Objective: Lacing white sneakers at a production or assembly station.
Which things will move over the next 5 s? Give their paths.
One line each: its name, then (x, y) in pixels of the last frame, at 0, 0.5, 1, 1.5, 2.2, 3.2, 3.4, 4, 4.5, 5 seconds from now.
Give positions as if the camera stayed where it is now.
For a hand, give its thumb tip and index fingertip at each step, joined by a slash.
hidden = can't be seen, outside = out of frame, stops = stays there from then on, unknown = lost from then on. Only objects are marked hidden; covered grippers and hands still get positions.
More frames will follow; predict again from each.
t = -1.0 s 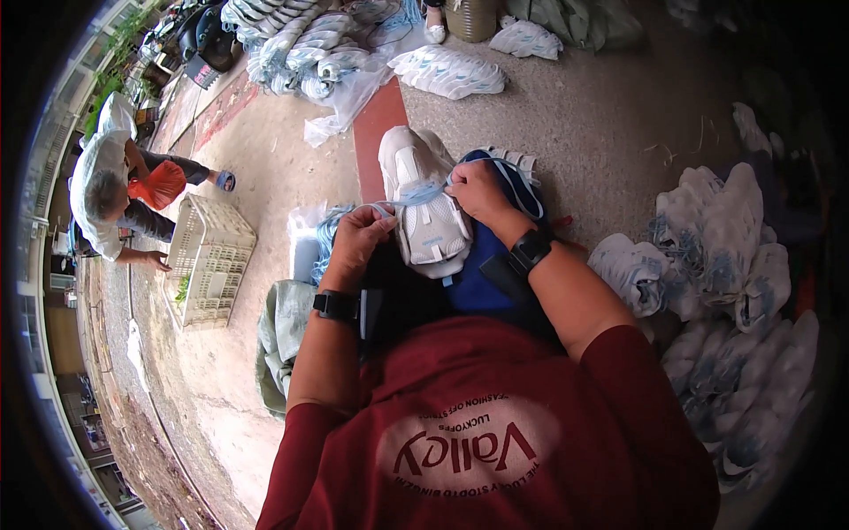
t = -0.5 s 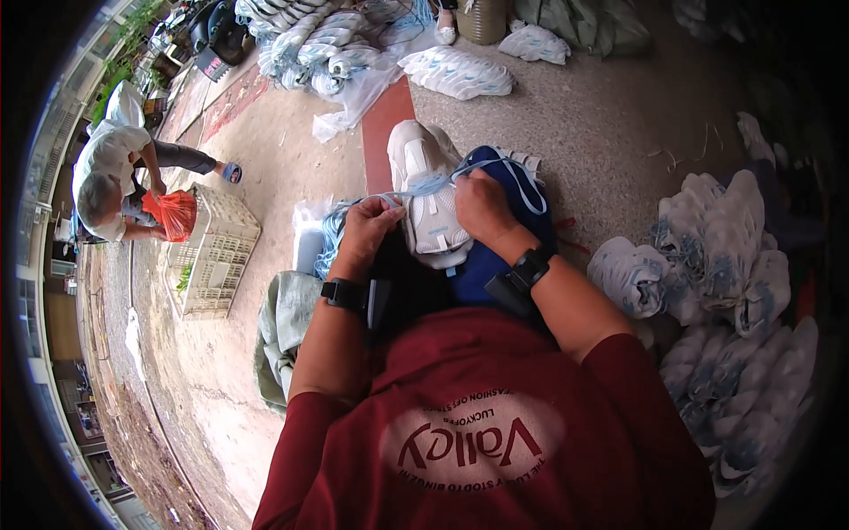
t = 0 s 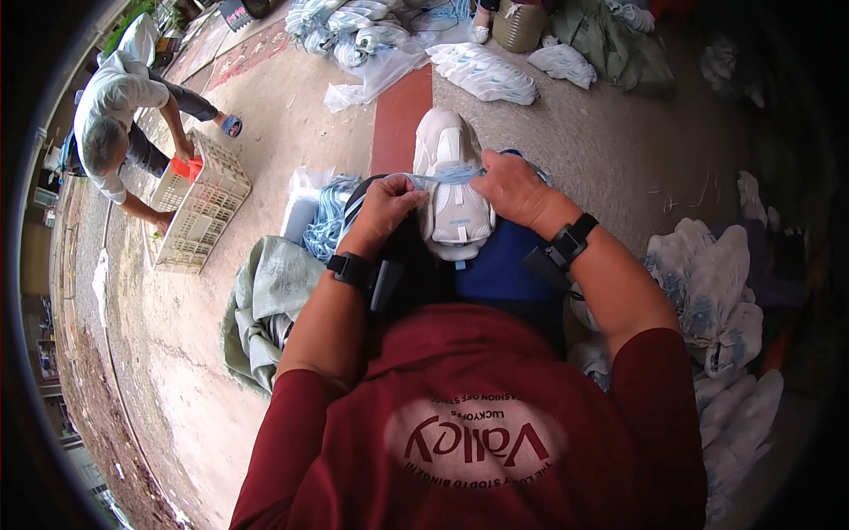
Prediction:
light blue shoelace: (452, 174) (447, 175) (443, 176) (429, 177) (484, 180) (460, 182) (457, 183) (453, 181) (458, 182) (464, 181)
left hand: (424, 193)/(415, 201) (433, 178)/(428, 189) (437, 184)/(428, 190) (432, 199)/(432, 193) (465, 201)/(460, 196) (431, 178)/(409, 192) (419, 173)/(418, 178) (411, 191)/(401, 186) (422, 172)/(416, 184) (438, 193)/(427, 181)
right hand: (485, 184)/(486, 185) (455, 192)/(454, 190) (454, 188)/(448, 182) (441, 192)/(441, 188) (518, 221)/(515, 232) (491, 174)/(491, 171) (483, 169)/(480, 180) (484, 186)/(500, 198) (489, 184)/(491, 196) (635, 205)/(643, 201)

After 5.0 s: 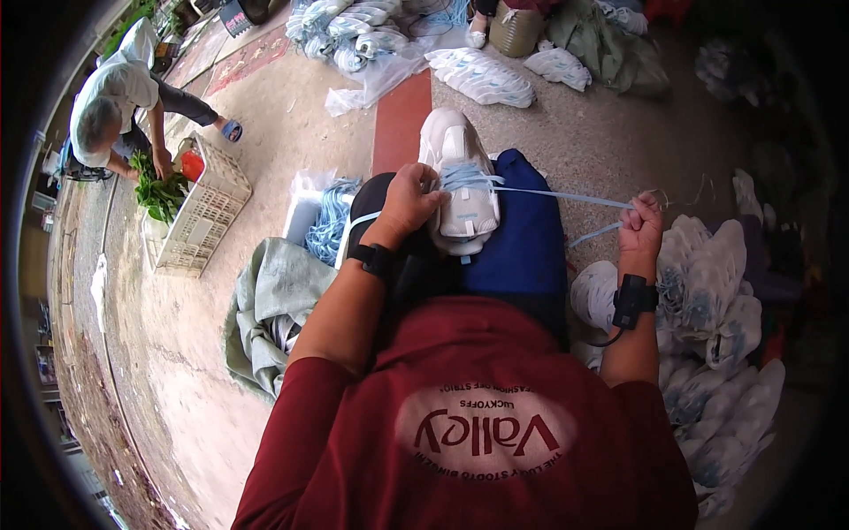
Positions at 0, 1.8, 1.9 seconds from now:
left hand: (442, 191)/(431, 179) (243, 317)/(242, 319) (244, 320)/(242, 323)
right hand: (632, 199)/(640, 195) (717, 280)/(718, 283) (709, 279)/(711, 282)

